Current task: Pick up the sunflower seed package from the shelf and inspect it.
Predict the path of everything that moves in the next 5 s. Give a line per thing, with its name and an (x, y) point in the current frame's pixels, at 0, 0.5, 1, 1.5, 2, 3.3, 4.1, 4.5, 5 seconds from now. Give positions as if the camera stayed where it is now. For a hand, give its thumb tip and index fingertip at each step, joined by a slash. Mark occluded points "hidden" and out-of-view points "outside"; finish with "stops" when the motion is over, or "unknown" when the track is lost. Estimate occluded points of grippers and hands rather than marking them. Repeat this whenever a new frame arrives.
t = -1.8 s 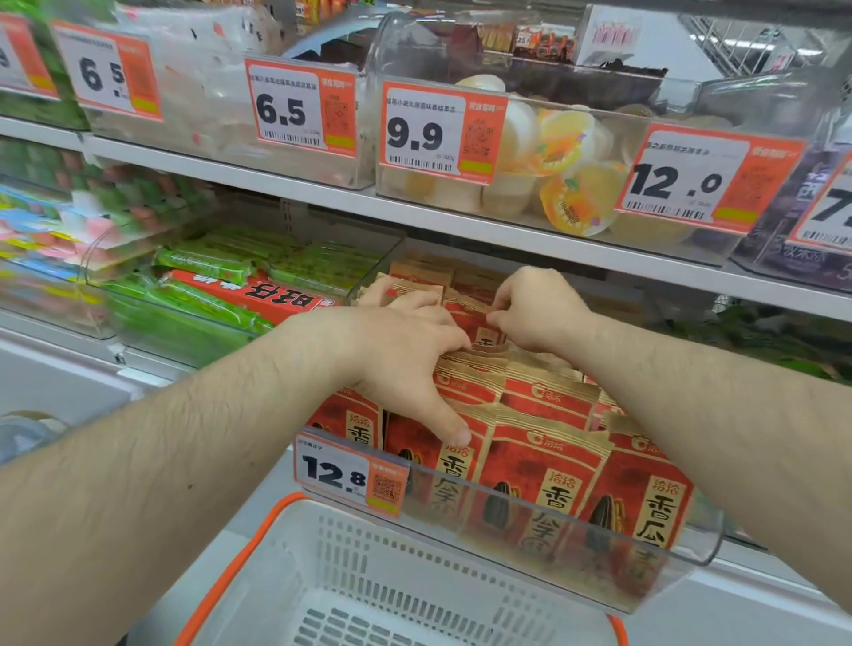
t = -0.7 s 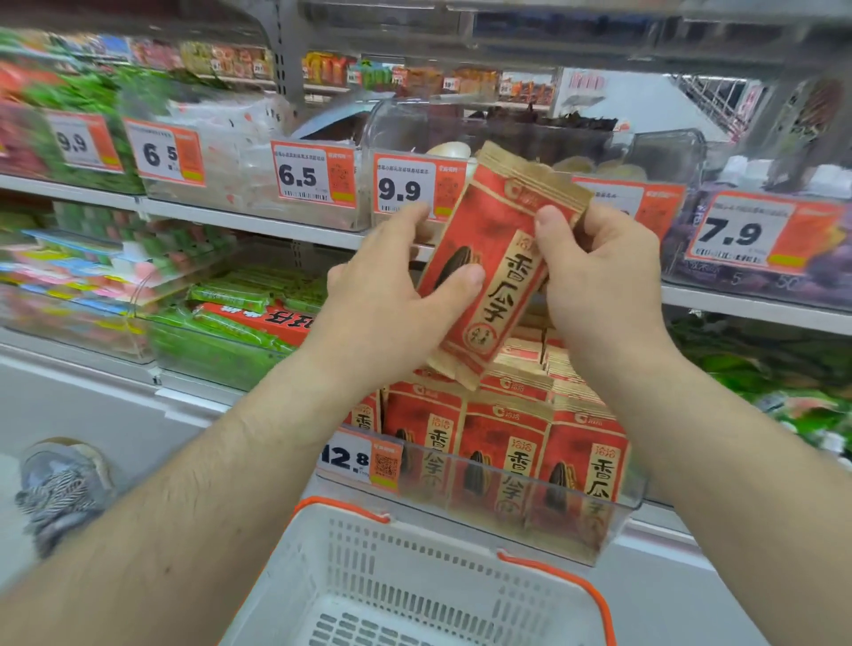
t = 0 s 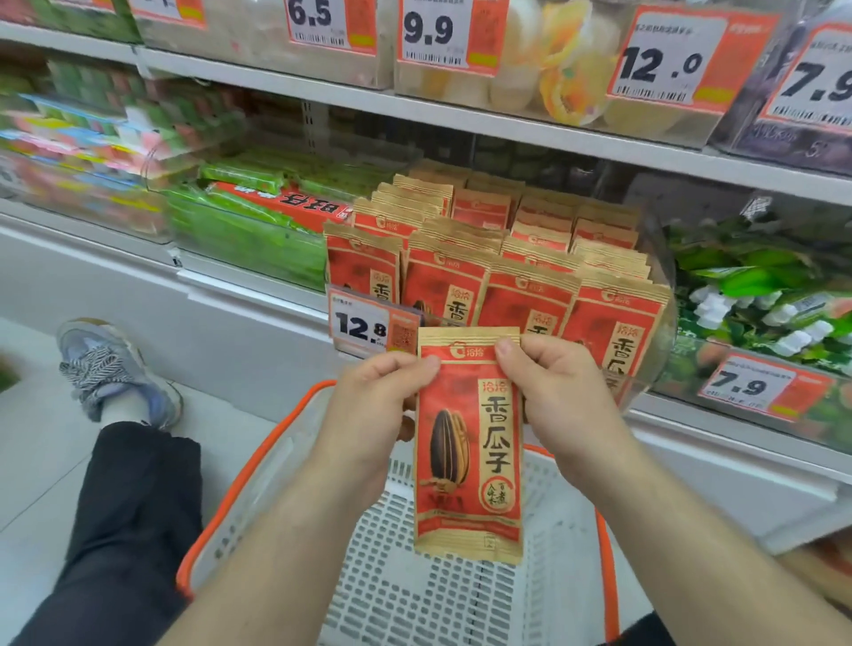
red and tan sunflower seed packet: (469, 444) (471, 472) (453, 456) (446, 447) (438, 440) (472, 467) (457, 458) (455, 447) (459, 439)
left hand: (437, 361)/(438, 381) (446, 374)/(456, 395) (427, 365)/(431, 382) (409, 363)/(412, 378) (396, 363)/(398, 378) (475, 421)/(473, 428) (451, 411)/(460, 412) (442, 401)/(453, 406) (444, 394)/(464, 387)
right hand: (494, 337)/(477, 373) (500, 367)/(497, 415) (476, 435)/(479, 458) (468, 454)/(463, 461) (469, 518)/(446, 444) (491, 398)/(492, 439) (468, 482)/(453, 427) (478, 520)/(432, 401) (442, 496)/(456, 370)

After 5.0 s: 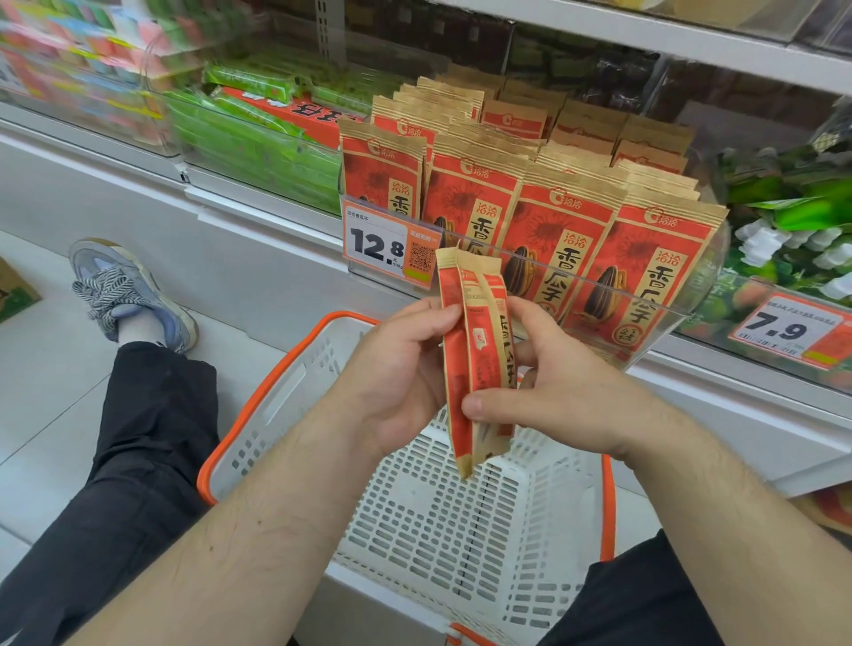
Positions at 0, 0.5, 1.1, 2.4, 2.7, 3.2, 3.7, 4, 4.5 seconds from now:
red and tan sunflower seed packet: (477, 360) (485, 361) (484, 378) (463, 353) (465, 348) (484, 387) (477, 386) (466, 379) (458, 365)
left hand: (464, 312)/(485, 309) (457, 313)/(458, 319) (453, 318)/(451, 330) (425, 305)/(433, 313) (450, 298)/(432, 323) (491, 332)/(480, 347) (466, 331)/(467, 345) (452, 322)/(454, 333) (437, 308)/(439, 321)
right hand: (457, 410)/(478, 291) (449, 404)/(495, 295) (507, 311)/(496, 348) (488, 423)/(475, 364) (460, 428)/(459, 358) (503, 325)/(503, 368) (488, 351)/(500, 383) (479, 375)/(488, 408) (491, 432)/(480, 375)

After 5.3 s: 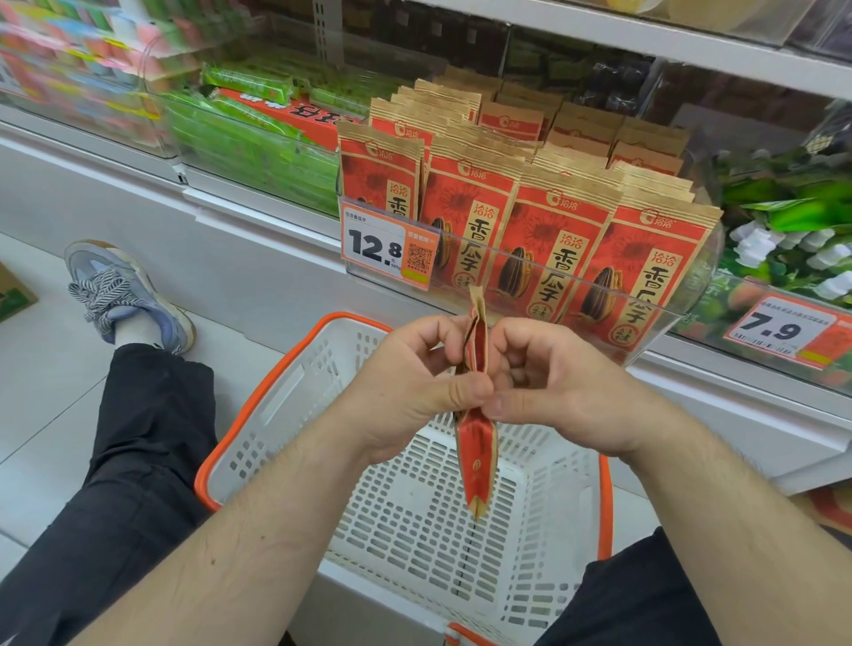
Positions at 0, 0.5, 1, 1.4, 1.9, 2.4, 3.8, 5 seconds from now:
red and tan sunflower seed packet: (477, 402) (476, 373) (489, 364) (470, 366) (425, 332) (421, 336) (639, 48) hidden
red and tan sunflower seed packet: (510, 124) (510, 124) (510, 124) (510, 124) (510, 124) (510, 124) hidden (502, 152)
left hand: (501, 392)/(454, 359) (501, 423)/(472, 386) (509, 430)/(477, 395) (478, 368)/(453, 338) (375, 280)/(420, 288) (358, 276)/(418, 280) (517, 50)/(498, 50) (501, 201)/(501, 148)
right hand: (478, 412)/(487, 384) (478, 347)/(465, 395) (499, 300)/(477, 385) (474, 344)/(489, 380) (462, 402)/(486, 365) (488, 398)/(471, 368) (662, 52)/(654, 62) (509, 117)/(532, 129)

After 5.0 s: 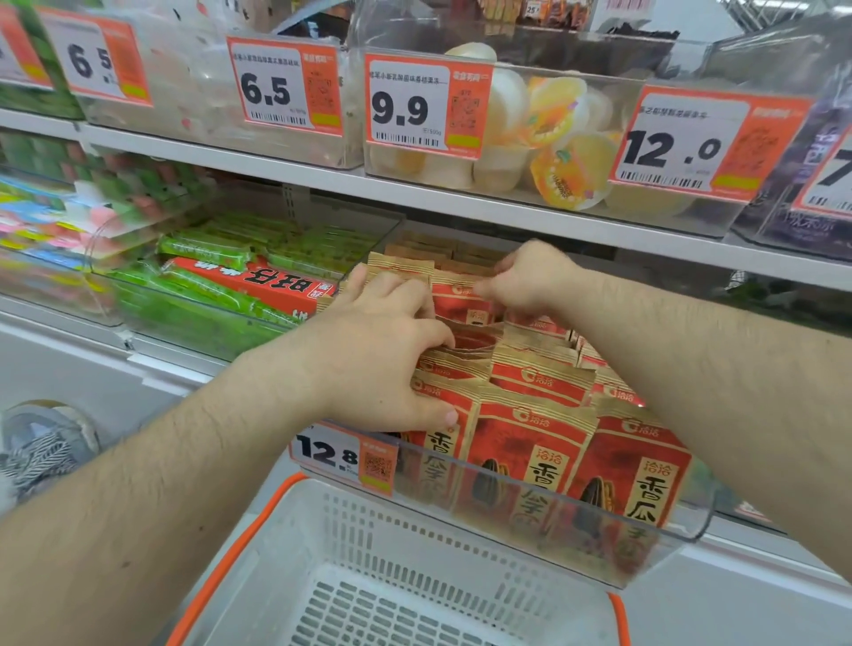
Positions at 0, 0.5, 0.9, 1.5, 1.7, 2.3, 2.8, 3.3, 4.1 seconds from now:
red and tan sunflower seed packet: (465, 312) (461, 286) (518, 265) (462, 636) outside outside (432, 645) (421, 624) outside
left hand: (465, 413)/(460, 334) (473, 391)/(462, 308) (501, 260)/(461, 231) (416, 523)/(427, 549) (413, 539)/(415, 572) (387, 546)/(391, 563) (378, 534)/(378, 555) (364, 526)/(367, 545) (449, 631)/(434, 595)
right hand: (466, 287)/(492, 292) (471, 250)/(486, 265) (566, 161)/(554, 191) (471, 505)/(469, 527) (488, 500)/(470, 555) (461, 622)/outside outside outside (434, 626)/outside

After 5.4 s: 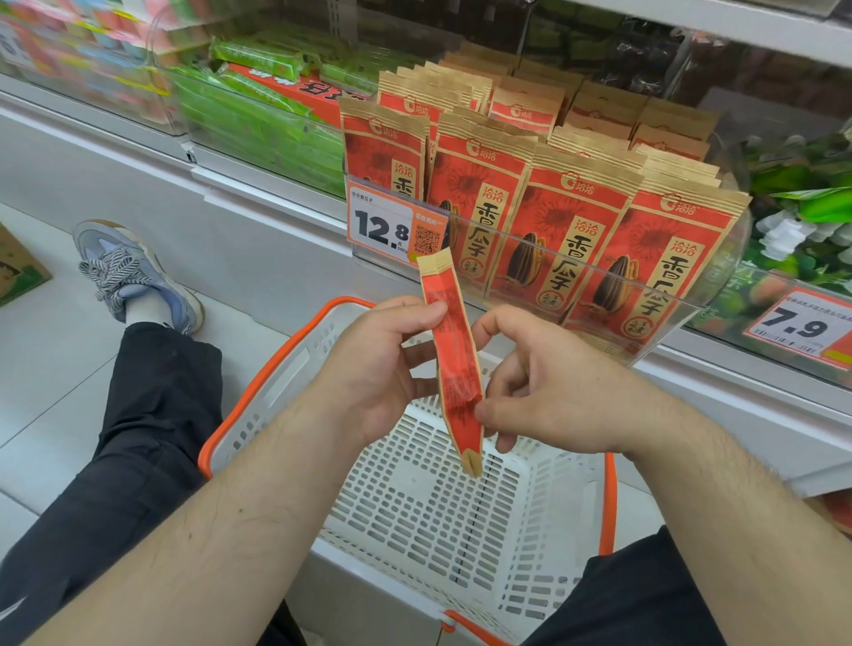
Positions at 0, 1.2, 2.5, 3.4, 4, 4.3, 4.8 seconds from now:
red and tan sunflower seed packet: (454, 362) (468, 341) (470, 345) (445, 356) (471, 391) (466, 386) (461, 370)
left hand: (450, 308)/(447, 320) (443, 302)/(441, 312) (432, 296)/(436, 312) (458, 306)/(428, 323) (479, 349)/(469, 357) (474, 340)/(469, 348) (456, 325)/(465, 334)
right hand: (471, 411)/(466, 360) (440, 401)/(482, 279) (482, 346)/(473, 360) (444, 445)/(437, 372) (486, 333)/(486, 361) (472, 363)/(477, 361) (471, 411)/(447, 347)

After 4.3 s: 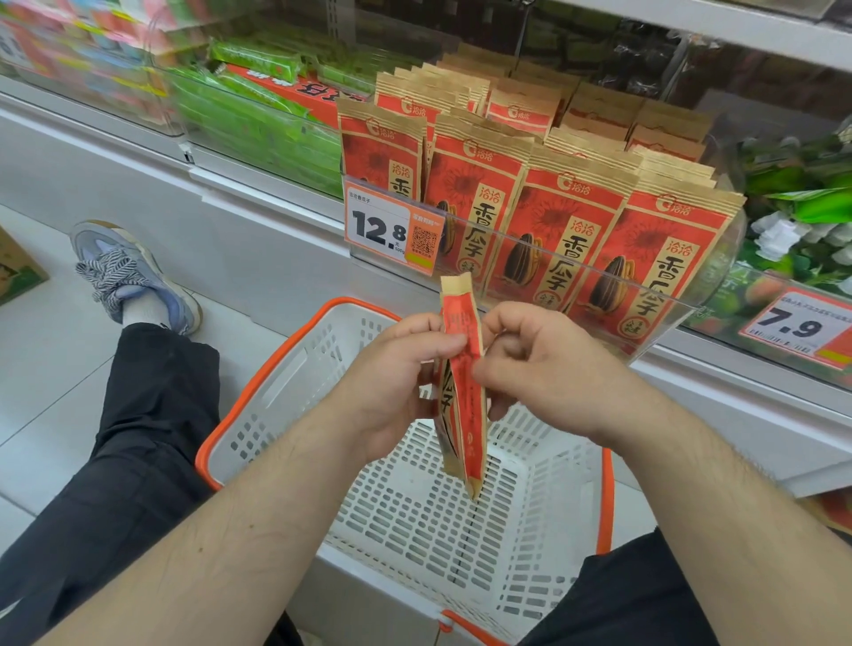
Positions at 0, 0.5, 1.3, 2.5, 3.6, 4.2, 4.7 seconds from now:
red and tan sunflower seed packet: (463, 386) (457, 370) (447, 355) (479, 341) (419, 319) (402, 313) (489, 252)
left hand: (470, 340)/(466, 348) (453, 325)/(461, 334) (446, 312)/(462, 302) (446, 345)/(433, 355) (376, 311)/(402, 306) (358, 291)/(358, 307) (474, 195)/(461, 205)
right hand: (469, 363)/(473, 361) (468, 410)/(444, 347) (439, 438)/(444, 299) (514, 269)/(487, 307) (449, 404)/(445, 274) (455, 348)/(475, 247) (529, 221)/(527, 228)

